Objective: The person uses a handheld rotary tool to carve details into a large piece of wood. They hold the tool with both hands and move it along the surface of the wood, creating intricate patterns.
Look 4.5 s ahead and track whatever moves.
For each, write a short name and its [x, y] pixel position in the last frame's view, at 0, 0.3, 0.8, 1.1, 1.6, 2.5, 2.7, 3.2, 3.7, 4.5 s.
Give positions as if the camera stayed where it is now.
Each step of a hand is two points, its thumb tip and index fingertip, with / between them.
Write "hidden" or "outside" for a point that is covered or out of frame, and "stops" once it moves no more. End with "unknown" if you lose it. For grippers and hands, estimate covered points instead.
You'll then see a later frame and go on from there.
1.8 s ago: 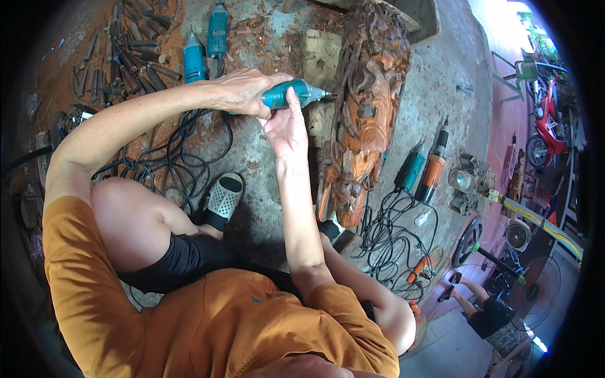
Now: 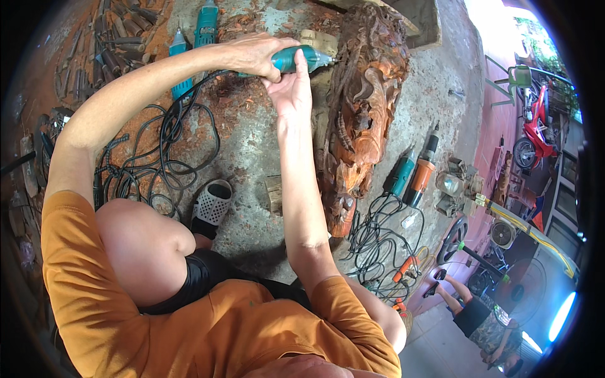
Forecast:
teal handheld rotary tool: [291, 60] [288, 58] [287, 61] [287, 61] [283, 70] [283, 74] [284, 68] [271, 79] [278, 69] [276, 80]
left hand: [270, 77]/[296, 43] [268, 77]/[294, 41] [269, 78]/[297, 42] [268, 79]/[297, 43] [261, 86]/[293, 51] [260, 88]/[294, 54] [261, 84]/[292, 50] [250, 95]/[281, 62] [259, 84]/[288, 51] [255, 94]/[287, 62]
right hand: [302, 52]/[290, 46] [300, 50]/[287, 45] [299, 52]/[285, 47] [299, 54]/[285, 49] [296, 62]/[281, 56] [298, 64]/[282, 57] [297, 59]/[281, 53] [285, 71]/[271, 65] unknown

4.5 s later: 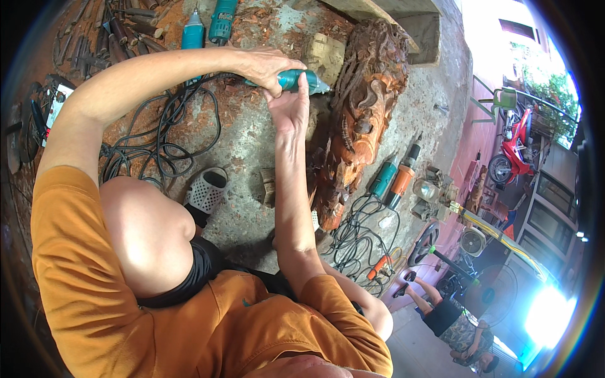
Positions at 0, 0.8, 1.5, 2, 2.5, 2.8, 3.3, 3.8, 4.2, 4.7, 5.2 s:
teal handheld rotary tool: [291, 80] [291, 73] [291, 79] [297, 60] [306, 55] [302, 59] [296, 70] [301, 66] [294, 77] [287, 88] [285, 89]
left hand: [272, 91]/[303, 65] [274, 85]/[306, 59] [272, 89]/[304, 64] [278, 72]/[307, 44] [287, 67]/[314, 40] [282, 70]/[311, 44] [277, 80]/[306, 54] [281, 77]/[309, 52] [274, 88]/[306, 62] [269, 101]/[299, 73] [267, 103]/[298, 72]
right hand: [306, 74]/[292, 66] [306, 68]/[292, 60] [305, 73]/[292, 65] [311, 54]/[295, 47] [319, 48]/[304, 41] [316, 53]/[300, 46] [311, 63]/[295, 56] [314, 59]/[298, 53] [306, 71]/[293, 64] [301, 83]/[290, 75] [298, 85]/[287, 76]

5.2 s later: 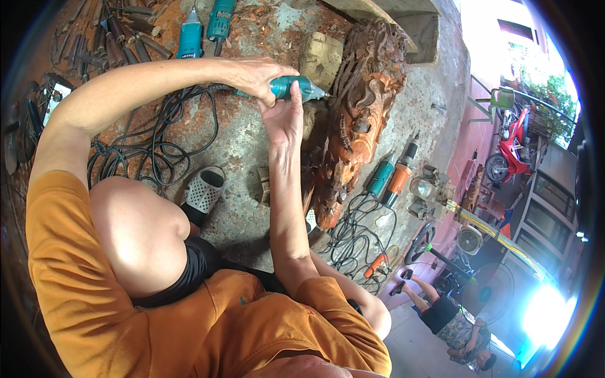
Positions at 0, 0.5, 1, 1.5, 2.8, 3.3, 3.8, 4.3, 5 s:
teal handheld rotary tool: [284, 88] [270, 94] [268, 90] [282, 92] [284, 92] [286, 93] [283, 98] [283, 96] [275, 100]
left hand: [266, 101]/[297, 71] [251, 114]/[283, 78] [246, 113]/[276, 72] [264, 114]/[295, 75] [266, 112]/[297, 76] [269, 114]/[300, 77] [266, 117]/[299, 82] [265, 114]/[298, 81] [254, 119]/[290, 83]
right hand: [297, 83]/[286, 74] [281, 90]/[268, 82] [279, 86]/[263, 76] [292, 90]/[277, 78] [296, 91]/[282, 79] [298, 91]/[284, 79] [296, 95]/[282, 84] [295, 94]/[283, 82] [289, 98]/[276, 86]

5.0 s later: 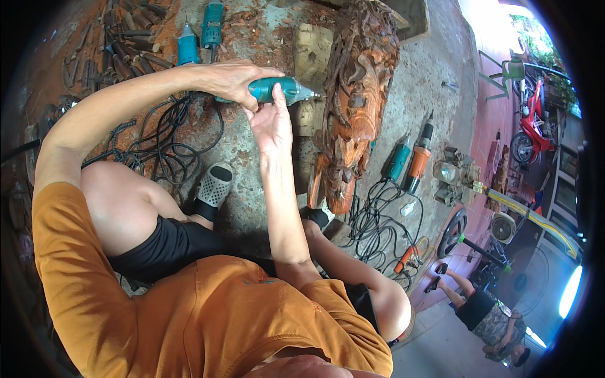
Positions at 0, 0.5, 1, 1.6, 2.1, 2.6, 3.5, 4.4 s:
teal handheld rotary tool: [268, 90] [270, 89] [273, 90] [276, 90] [273, 96] [276, 92] [271, 104] [268, 99]
left hand: [249, 108]/[280, 73] [251, 108]/[284, 72] [254, 108]/[286, 72] [256, 108]/[288, 73] [251, 112]/[285, 79] [254, 109]/[287, 77] [249, 122]/[289, 90] [247, 121]/[282, 85]
right hand: [280, 86]/[269, 78] [281, 85]/[273, 78] [285, 85]/[274, 77] [289, 87]/[276, 77] [288, 92]/[272, 82] [289, 90]/[274, 80] [283, 102]/[271, 90] [278, 100]/[266, 88]

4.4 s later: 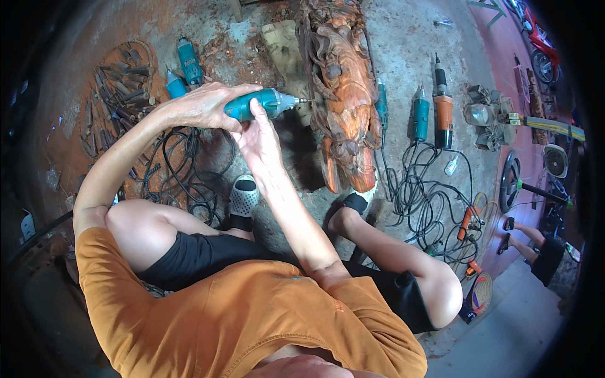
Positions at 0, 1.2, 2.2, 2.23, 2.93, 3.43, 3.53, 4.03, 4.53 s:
right hand: [256, 103]/[246, 97] [252, 91]/[241, 87] [252, 95]/[243, 90] [251, 95]/[243, 90] [253, 90]/[244, 87] [253, 93]/[242, 89] [253, 94]/[243, 90] [253, 96]/[242, 92] [252, 99]/[243, 94]

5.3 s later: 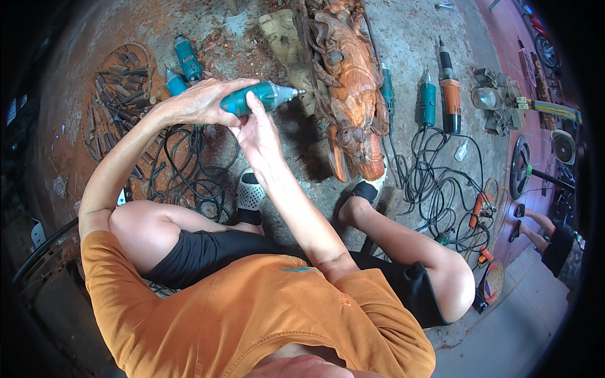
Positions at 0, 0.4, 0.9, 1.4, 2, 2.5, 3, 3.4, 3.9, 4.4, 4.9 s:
teal handheld rotary tool: [245, 100] [244, 101] [245, 100] [243, 99] [238, 114] [253, 118] [264, 114] [266, 110] [267, 110] [268, 116] [269, 118]
left hand: [233, 125]/[257, 80] [229, 128]/[256, 82] [230, 126]/[257, 81] [229, 126]/[256, 79] [219, 141]/[245, 88] [228, 143]/[256, 94] [240, 138]/[271, 90] [243, 132]/[276, 85] [246, 129]/[273, 83] [245, 135]/[275, 90] [246, 139]/[275, 94]
right hand: [253, 94]/[243, 90] [252, 96]/[242, 92] [253, 95]/[245, 91] [251, 94]/[242, 90] [249, 101]/[235, 93] [262, 104]/[249, 94] [276, 101]/[261, 92] [279, 97]/[263, 88] [281, 97]/[264, 88] [283, 102]/[264, 94] [285, 103]/[264, 96]

